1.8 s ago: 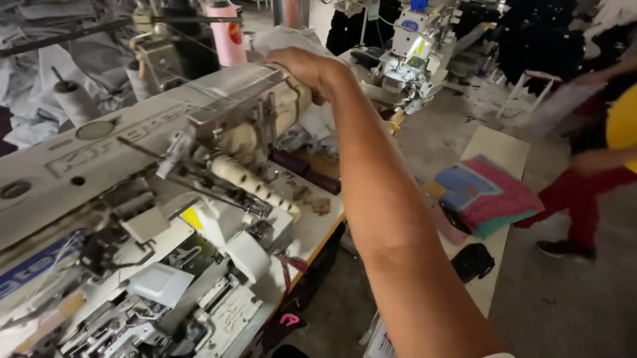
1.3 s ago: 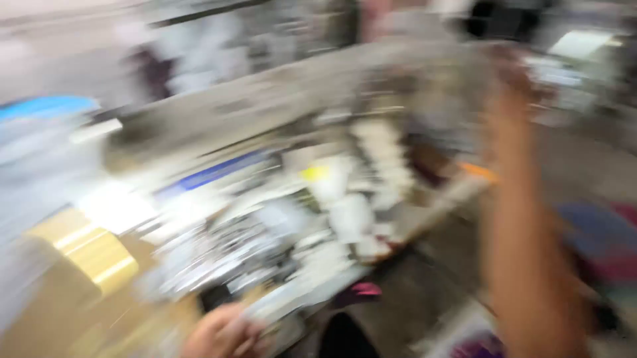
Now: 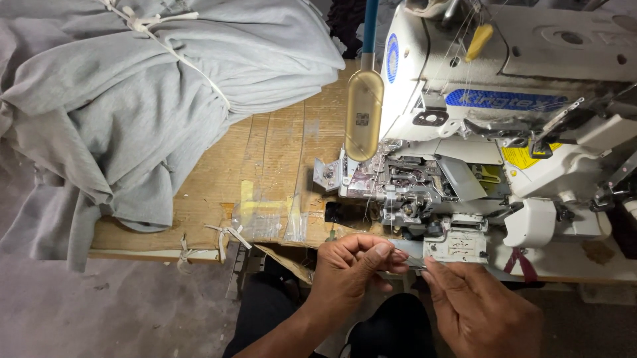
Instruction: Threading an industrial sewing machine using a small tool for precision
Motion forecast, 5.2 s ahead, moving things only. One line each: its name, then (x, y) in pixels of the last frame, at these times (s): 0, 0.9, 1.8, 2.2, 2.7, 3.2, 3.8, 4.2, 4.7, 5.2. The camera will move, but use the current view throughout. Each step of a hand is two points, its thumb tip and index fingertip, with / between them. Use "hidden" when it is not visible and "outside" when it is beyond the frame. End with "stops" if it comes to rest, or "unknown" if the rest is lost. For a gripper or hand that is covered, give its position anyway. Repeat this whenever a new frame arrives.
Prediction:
metal tweezers: (422, 266) (425, 194) hidden hidden (411, 179) (416, 180) (411, 176) stops
white sewing thread: (366, 214) (362, 208) (362, 208) (367, 186) (367, 204) stops
left hand: (388, 246)/(395, 250) (343, 252)/(336, 232) (351, 181)/(349, 170) (358, 180)/(364, 176) (347, 173)/(357, 170) (306, 173)/(306, 179) (315, 190)/(309, 184) stops
right hand: (430, 273)/(428, 256) (449, 197)/(439, 202) (399, 178)/(405, 185) (407, 182)/(413, 181) (423, 183)/(427, 180) (433, 186)/(429, 181) (428, 179)/(424, 177) (432, 175)/(423, 177) (433, 174)/(424, 176) (429, 179)/(424, 179)

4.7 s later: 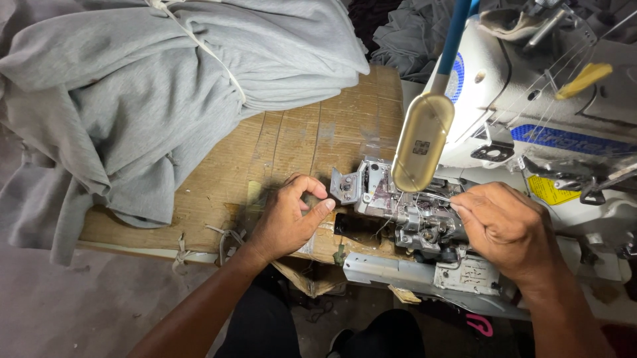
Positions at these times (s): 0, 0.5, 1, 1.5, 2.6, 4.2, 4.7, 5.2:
white sewing thread: (386, 223) (386, 223) (386, 223) (386, 223) (393, 207) (308, 195) (396, 214) (364, 245)
left hand: (329, 204)/(324, 198) (331, 206)/(326, 199) (331, 208)/(325, 201) (331, 208)/(326, 201) (384, 183)/(384, 184) (45, 201)/(59, 192) (348, 203)/(348, 190) (303, 281)/(313, 291)
right hand: (463, 200)/(454, 202) (457, 204)/(453, 204) (459, 203)/(452, 206) (457, 200)/(449, 203) (421, 197)/(439, 201) (576, 309)/(565, 289) unknown

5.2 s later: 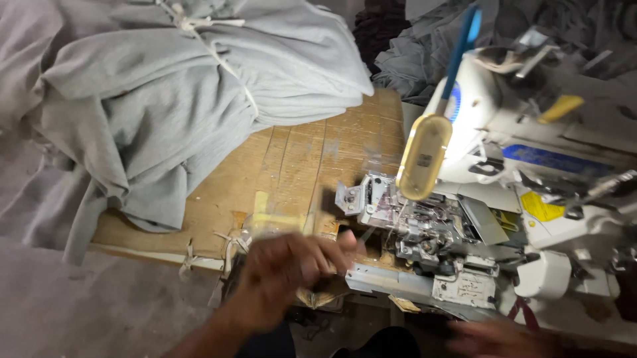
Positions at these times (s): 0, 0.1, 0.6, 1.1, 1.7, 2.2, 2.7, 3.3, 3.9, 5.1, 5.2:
metal tweezers: hidden hidden (387, 294) (378, 307) (393, 303) (407, 300) (355, 306) (391, 324) (399, 318) (385, 252) (380, 247)
white sewing thread: (368, 235) (385, 242) (376, 239) (376, 243) (363, 247) (375, 241) (364, 235) (367, 236) (370, 237) (390, 197) (387, 195)
left hand: (316, 263)/(324, 274) (338, 352)/(339, 354) (343, 311)/(334, 315) (255, 275)/(235, 293) (355, 310)/(360, 295) (332, 279)/(332, 279) (343, 257)/(331, 273) (350, 253)/(348, 275) (349, 255)/(343, 278) (270, 190)/(260, 200) (269, 189)/(258, 199)
right hand: outside/(428, 344) (379, 346)/(364, 312) (358, 282)/(349, 279) (359, 290)/(349, 278) (358, 291)/(353, 297) (359, 278)/(364, 277) (334, 308)/(343, 299) (369, 319)/(371, 299) (381, 314)/(395, 301) (379, 214)/(378, 239) (376, 210)/(375, 236)

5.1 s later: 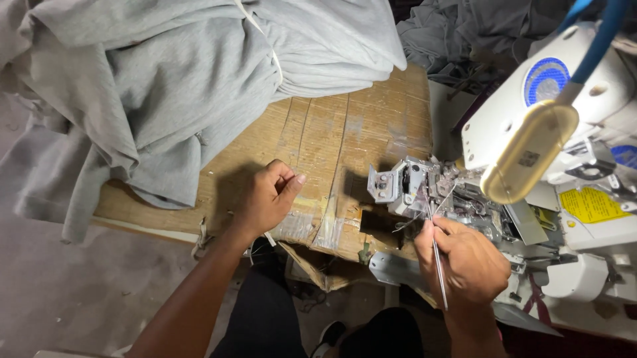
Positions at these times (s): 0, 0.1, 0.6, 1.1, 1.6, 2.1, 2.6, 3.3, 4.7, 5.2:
metal tweezers: (438, 261) (433, 255) (415, 242) (416, 244) (418, 242) (423, 239) (422, 236) (474, 223) (565, 265) (479, 240)
white sewing thread: (444, 199) (443, 197) (436, 197) (434, 200) (435, 200) (438, 199) (434, 196) (422, 208) (428, 228) (428, 228)
small hinged metal side cover: (383, 185) (383, 185) (383, 185) (383, 185) (383, 185) (383, 185) (383, 185) (383, 185) (387, 184) (429, 173)
gray hinged cover plate: (527, 223) (527, 223) (527, 223) (527, 223) (527, 223) (527, 223) (527, 223) hidden (536, 220) (511, 199)
left hand: (301, 177)/(288, 188) (300, 177)/(286, 187) (297, 178)/(283, 188) (294, 179)/(282, 189) (294, 180)/(281, 190) (295, 181)/(284, 189) (295, 180)/(283, 190) (316, 179)/(308, 185) (372, 170)/(380, 175) (444, 176)/(425, 174)
right hand: (434, 218)/(428, 244) (433, 214)/(426, 241) (416, 205)/(422, 237) (418, 205)/(421, 236) (421, 204)/(424, 235) (419, 202)/(419, 222) (418, 198)/(421, 221) (452, 191)/(454, 208) (549, 248)/(560, 236) (477, 226)/(484, 208)

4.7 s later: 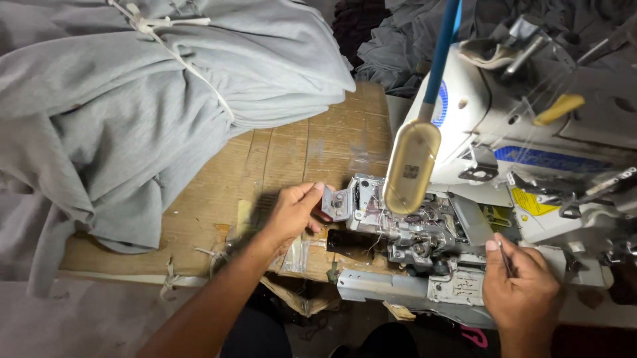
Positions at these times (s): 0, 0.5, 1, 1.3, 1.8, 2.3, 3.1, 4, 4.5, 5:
metal tweezers: (506, 261) (420, 247) (473, 327) (466, 330) (424, 210) (430, 248) (439, 214) (443, 196) (438, 200) (466, 252)
white sewing thread: (376, 242) (376, 242) (376, 242) (376, 242) (376, 242) (397, 221) (409, 202) (398, 197) (392, 207) (415, 223)
small hinged metal side cover: (336, 203) (364, 189) (376, 201) (372, 197) stops
gray hinged cover plate: (472, 221) (434, 207) stops
left hand: (322, 191)/(332, 194) (377, 191)/(369, 189) (401, 206)/(388, 187) (387, 214)/(396, 212) (367, 206)/(365, 197) (350, 214)/(338, 189) (406, 201)/(382, 216) (386, 201)/(378, 206) (378, 212)/(373, 213) (323, 206)/(326, 202)
right hand: (489, 246)/(498, 233) (416, 234)/(421, 216) (455, 311)/(461, 291) (458, 305)/(456, 290) (410, 200)/(420, 187) (421, 234)/(410, 238) (422, 203)/(425, 194) (415, 192)/(415, 194) (410, 202)/(408, 206) (428, 260)/(431, 270)

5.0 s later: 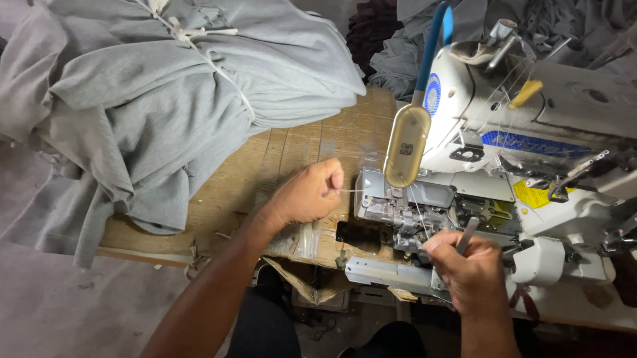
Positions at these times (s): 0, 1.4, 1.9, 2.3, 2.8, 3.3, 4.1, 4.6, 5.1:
metal tweezers: (465, 239) (457, 261) (461, 266) (459, 292) (441, 296) (475, 310) (461, 311) (468, 313) (441, 309)
white sewing thread: (420, 217) (417, 225) (417, 227) (408, 231) (400, 229) (406, 222) stops
left hand: (333, 197)/(336, 194) (387, 197)/(396, 198) (305, 197)/(301, 179) (418, 290)/(440, 277) (394, 262)/(400, 255) (394, 245)/(404, 252) (403, 253)/(414, 251) (405, 257)/(414, 253) (391, 243)/(407, 246)
right hand: (429, 246)/(432, 255) (426, 261)/(425, 271) (429, 272)/(433, 295) (431, 293)/(431, 309) (413, 280)/(417, 259) (499, 298)/(436, 274) (436, 290)/(436, 277) (450, 292)/(440, 291) (412, 289)/(422, 280)

